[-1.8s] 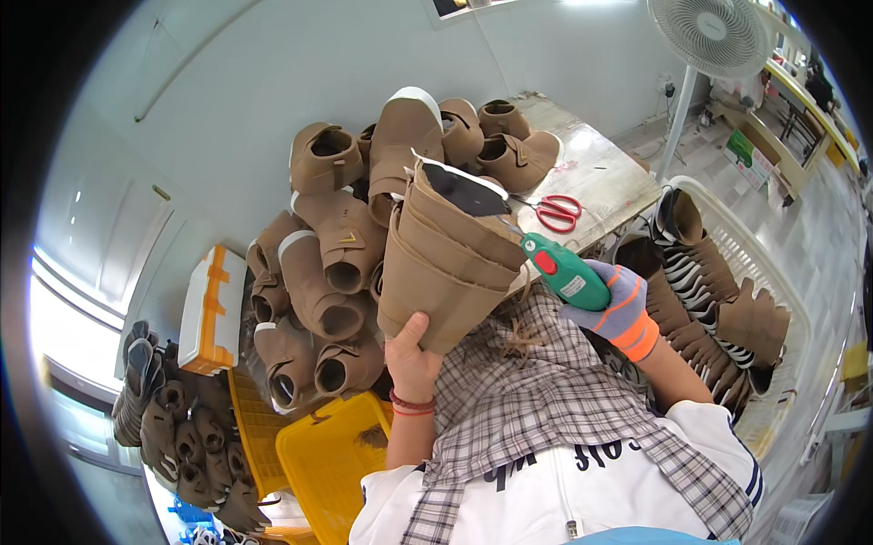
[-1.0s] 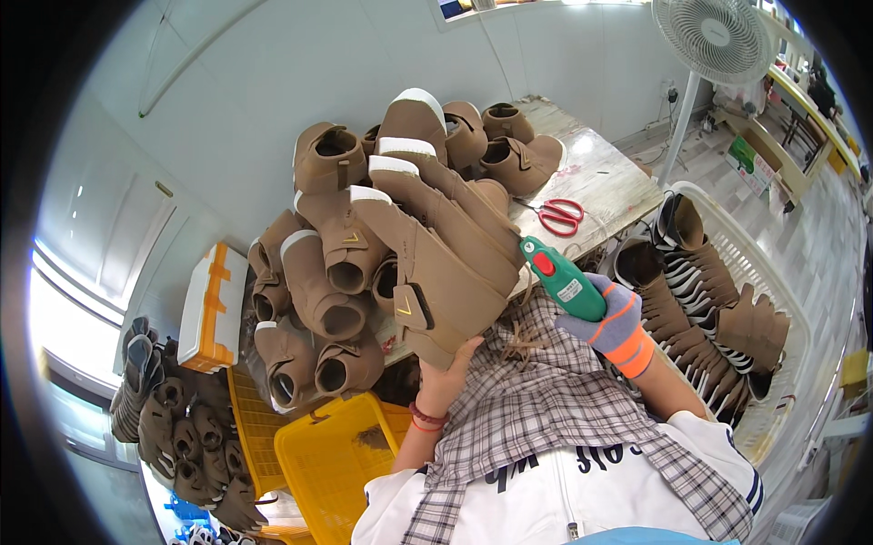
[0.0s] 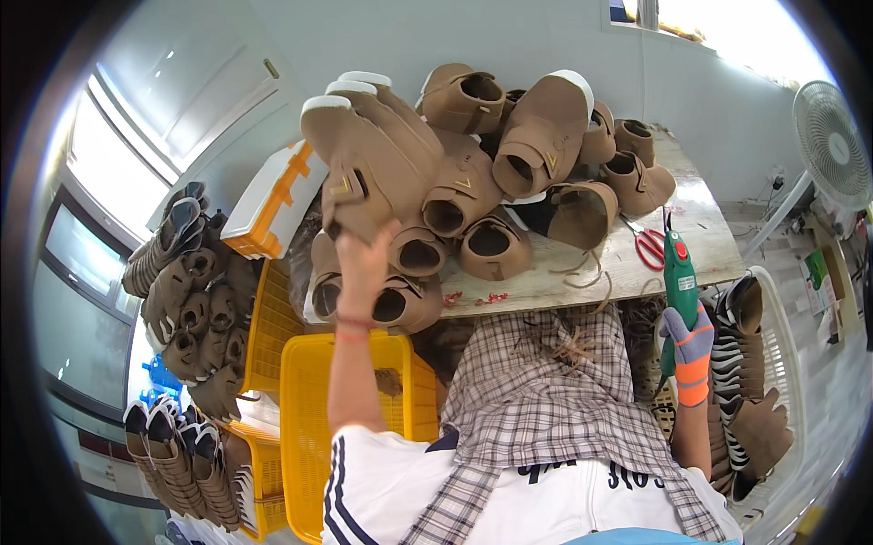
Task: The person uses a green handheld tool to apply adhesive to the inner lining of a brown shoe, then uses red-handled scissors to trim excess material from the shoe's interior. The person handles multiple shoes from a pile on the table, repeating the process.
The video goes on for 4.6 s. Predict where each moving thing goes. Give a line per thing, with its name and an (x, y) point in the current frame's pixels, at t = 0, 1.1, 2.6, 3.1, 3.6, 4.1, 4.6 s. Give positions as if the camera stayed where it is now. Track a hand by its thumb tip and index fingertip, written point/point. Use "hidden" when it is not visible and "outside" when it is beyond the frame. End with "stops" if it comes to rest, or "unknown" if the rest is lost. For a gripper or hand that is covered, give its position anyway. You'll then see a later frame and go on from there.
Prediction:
green electric trimmer: (679, 277) (633, 285) (621, 286) (624, 277) (634, 264) (658, 266) (648, 272)
nested brown shoe uppers: (371, 157) (475, 213) (509, 206) (520, 199) (523, 202) (430, 151) (343, 92)
left hand: (398, 225)/(385, 212) (386, 189)/(417, 173) (475, 258)/(459, 215) (523, 288)/(522, 270) (515, 308)/(531, 295) (441, 241)/(417, 220) (364, 118)/(357, 117)
right hand: (670, 309)/(673, 302) (624, 320)/(657, 281) (609, 331)/(631, 288) (610, 323)/(634, 286) (624, 308)/(636, 283) (648, 302)/(657, 285) (640, 307)/(653, 290)

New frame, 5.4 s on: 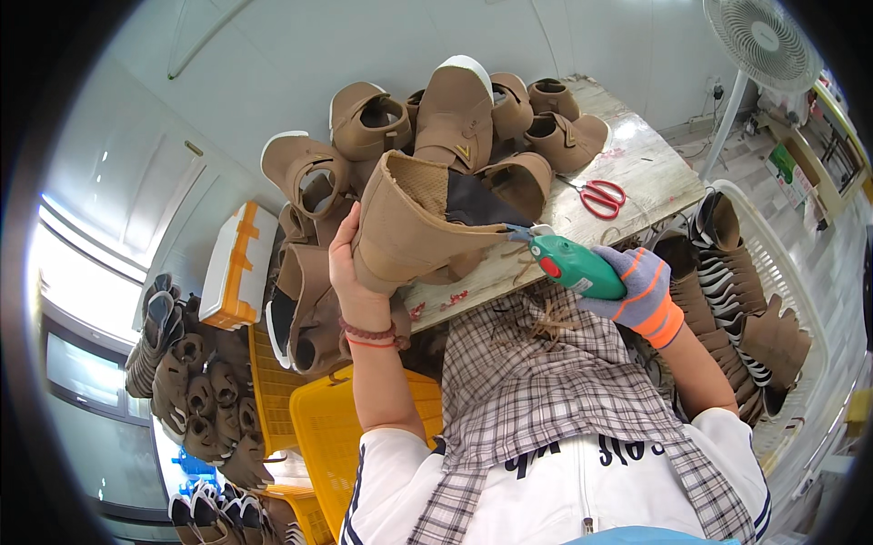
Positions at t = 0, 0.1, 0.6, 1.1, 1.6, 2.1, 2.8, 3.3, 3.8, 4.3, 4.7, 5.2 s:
green electric trimmer: (576, 267) (573, 269) (555, 277) (543, 263) (553, 244) (564, 234) (637, 178) (636, 169) stops
nested brown shoe uppers: (423, 221) (427, 222) (438, 227) (428, 214) (438, 204) (454, 206) (303, 83) (302, 104) (315, 109) stops
nested brown shoe uppers: (775, 341) (775, 341) (775, 341) (775, 341) (775, 341) (775, 341) (775, 341) (775, 341) (775, 344) (767, 344) (733, 327) (699, 247)
left hand: (352, 208)/(374, 188) (355, 206)/(376, 186) (365, 220)/(384, 199) (417, 258)/(400, 224) (476, 269)/(469, 254) (478, 293)/(492, 276) (318, 116)/(298, 112) (296, 123)/(290, 104) (322, 146)/(304, 127) (450, 215)/(453, 189) (518, 246)/(524, 227) (644, 294)/(643, 271)
right hand: (582, 302)/(599, 252) (579, 305)/(595, 255) (561, 318)/(573, 265) (549, 311)/(557, 259) (554, 294)/(566, 248) (565, 281)/(572, 249) (626, 192)/(643, 197) (641, 188)/(650, 181) (793, 344)/(810, 374) (760, 339)/(767, 351) (732, 342)/(734, 347) (700, 311)/(709, 284)

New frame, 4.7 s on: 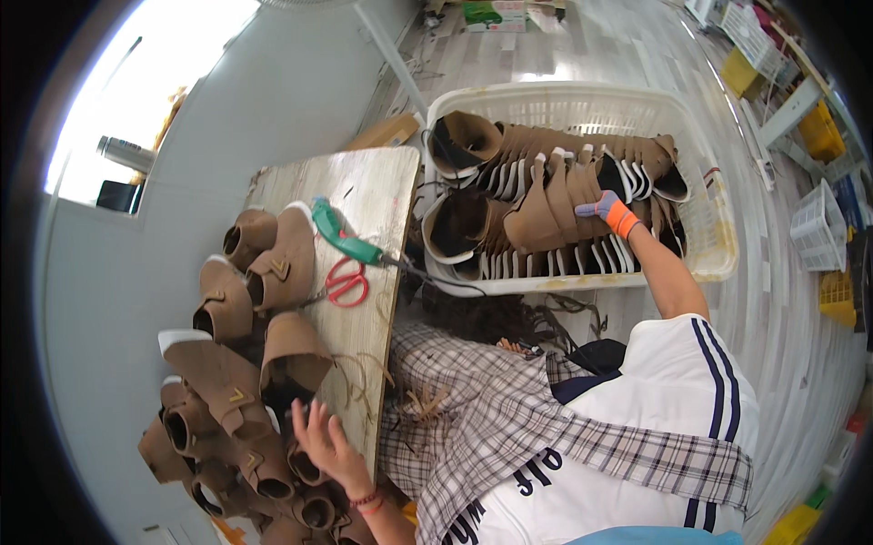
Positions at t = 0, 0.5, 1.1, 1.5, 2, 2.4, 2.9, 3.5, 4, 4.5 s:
green electric trimmer: (344, 236) (344, 236) (344, 236) (331, 221) (362, 183) (338, 319) (348, 426) (351, 463) (330, 459) (314, 448)
nested brown shoe uppers: (562, 199) (419, 251) (307, 323) (294, 303) stops
brown shoe upper: hidden hidden hidden (287, 358) (242, 445) (252, 471) (265, 480) (275, 469) (254, 476) (238, 449)
brown shoe upper: hidden hidden hidden (314, 418) (282, 487) (290, 505) (306, 519) (311, 508) (297, 515) (283, 502)
left hand: (329, 420)/(316, 404) (431, 345)/(412, 326) (359, 415)/(351, 405) (365, 441)/(355, 436) (278, 526)/(262, 502) (271, 543)/(259, 538) outside (285, 537)/(275, 515) (322, 534)/(294, 528) (341, 504)/(330, 502)
right hand: (576, 209)/(584, 204) (496, 279)/(477, 245) (346, 285)/(329, 265) (358, 240)/(350, 218) (374, 204)/(376, 190) (370, 343)/(357, 304) (389, 425)/(353, 392) (396, 465)/(355, 435) (376, 474)/(342, 434) (359, 468)/(337, 426)

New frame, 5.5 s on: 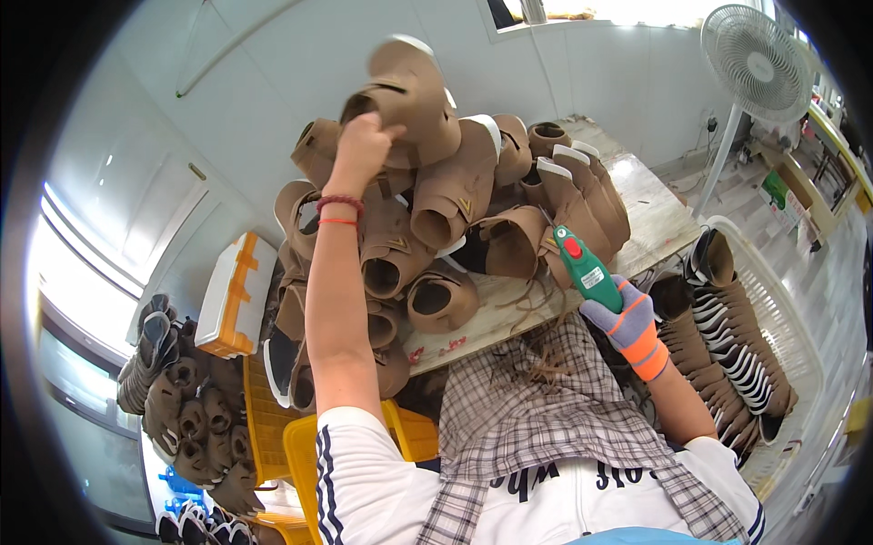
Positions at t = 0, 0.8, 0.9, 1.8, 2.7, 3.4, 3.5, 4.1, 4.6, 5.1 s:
green electric trimmer: (587, 268) (544, 251) (545, 250) (613, 246) (556, 315) (534, 335) (533, 316) (541, 291) (553, 276) (623, 259)
brown shoe upper: (426, 116) (502, 151) stops
brown shoe upper: (398, 109) (347, 173) (355, 167) (401, 71) (411, 265) (416, 270) (413, 266) (433, 239) (454, 241) (378, 85)
left hand: (401, 125)/(379, 139) (323, 186)/(326, 175) (339, 177)/(348, 169) (394, 87)/(390, 81) (337, 258)/(344, 242) (363, 299)/(366, 264) (390, 310)/(377, 276) (465, 314)/(461, 299) (473, 327)/(482, 313) (375, 126)/(364, 106)
right hand: (583, 307)/(594, 288) (544, 291)/(562, 258) (545, 289)/(564, 257) (605, 281)/(621, 262) (562, 350)/(579, 302) (538, 378)/(542, 327) (536, 365)/(544, 317) (541, 341)/(552, 297) (554, 325)/(561, 296) (618, 293)/(622, 281)

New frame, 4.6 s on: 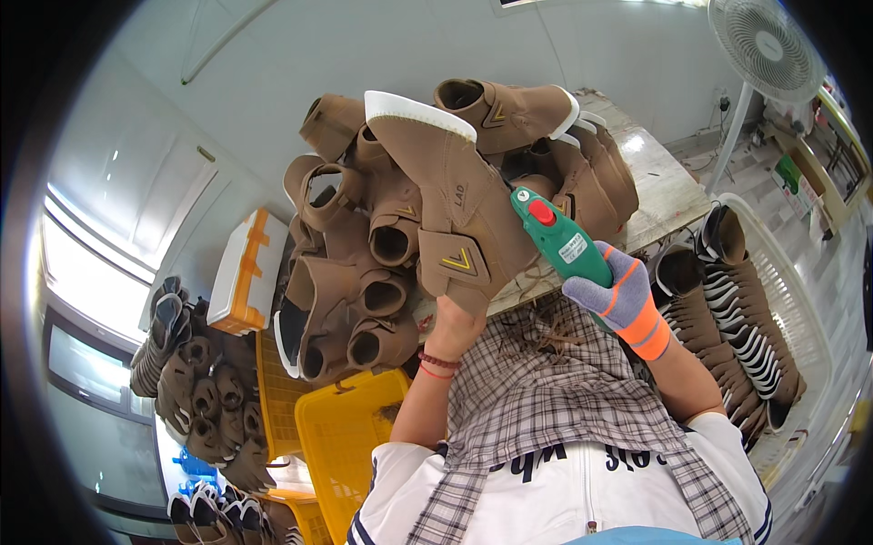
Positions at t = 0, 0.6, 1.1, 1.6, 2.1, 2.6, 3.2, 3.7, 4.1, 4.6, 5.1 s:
green electric trimmer: (561, 240) (633, 227) (678, 238) (662, 258) (642, 255) (621, 278) (596, 299) (584, 307) (575, 301) (578, 285) (589, 264)
brown shoe upper: (461, 207) (382, 58) (417, 85) (413, 92) stops
brown shoe upper: hidden hidden (581, 212) (584, 206) (547, 232) (467, 243) (467, 245) (477, 249) (477, 243) (481, 233) (493, 233)
left hand: (481, 294)/(490, 279) (380, 97)/(369, 77) (420, 95)/(422, 75) (589, 241)/(583, 230) (504, 251)/(520, 234) (392, 237)/(410, 221) (401, 232)/(418, 219) (415, 231)/(435, 221) (429, 269)/(434, 239) (493, 294)/(488, 274) (508, 317)/(518, 301)
right hand: (561, 289)/(569, 261) (627, 261)/(632, 250) (669, 265)/(672, 263) (653, 278)/(659, 278) (633, 278)/(642, 278) (616, 310)/(633, 274) (598, 332)/(615, 294) (586, 342)/(599, 295) (575, 343)/(584, 298) (577, 332)/(588, 290) (585, 311)/(595, 279)

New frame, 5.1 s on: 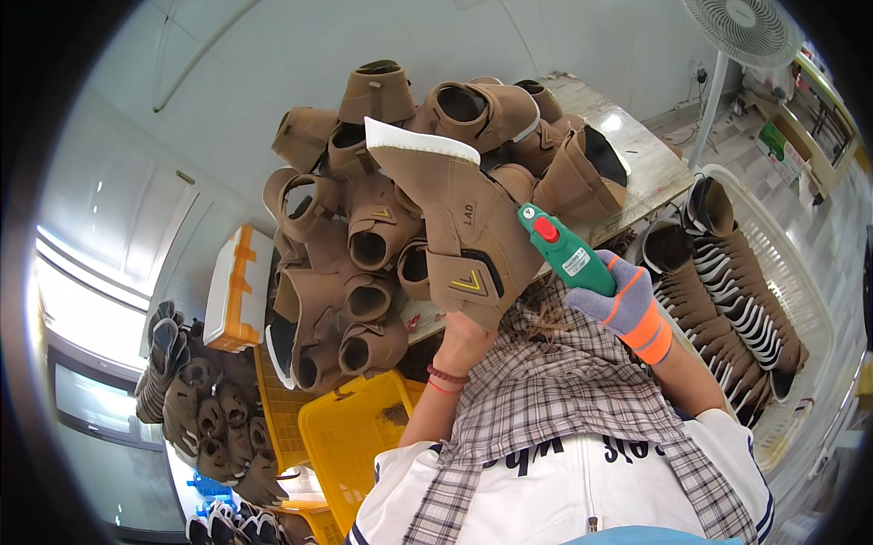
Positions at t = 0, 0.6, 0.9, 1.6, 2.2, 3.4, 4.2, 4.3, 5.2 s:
green electric trimmer: (566, 252) (616, 248) (615, 253) (677, 245) (694, 246) (638, 255) (625, 264) (625, 263) (611, 271)
nested brown shoe uppers: (582, 174) (582, 174) (582, 174) (582, 174) (589, 156) (495, 178) (522, 189) (527, 188) (512, 221)
brown shoe upper: (467, 229) (305, 221) (287, 231) stops
left hand: (490, 311)/(499, 294) (348, 284)/(332, 277) (275, 234)/(264, 248) (558, 220)/(544, 213) (566, 184)/(542, 192) (425, 166)/(441, 159) (452, 173)/(472, 164) (457, 175)/(477, 164) (516, 302)/(514, 287)
right hand: (566, 301)/(575, 267) (616, 283)/(622, 268) (614, 286)/(619, 272) (665, 274)/(671, 268) (682, 269)/(688, 266) (631, 289)/(656, 254) (619, 299)/(645, 262) (616, 298)/(640, 261) (601, 319)/(620, 276)

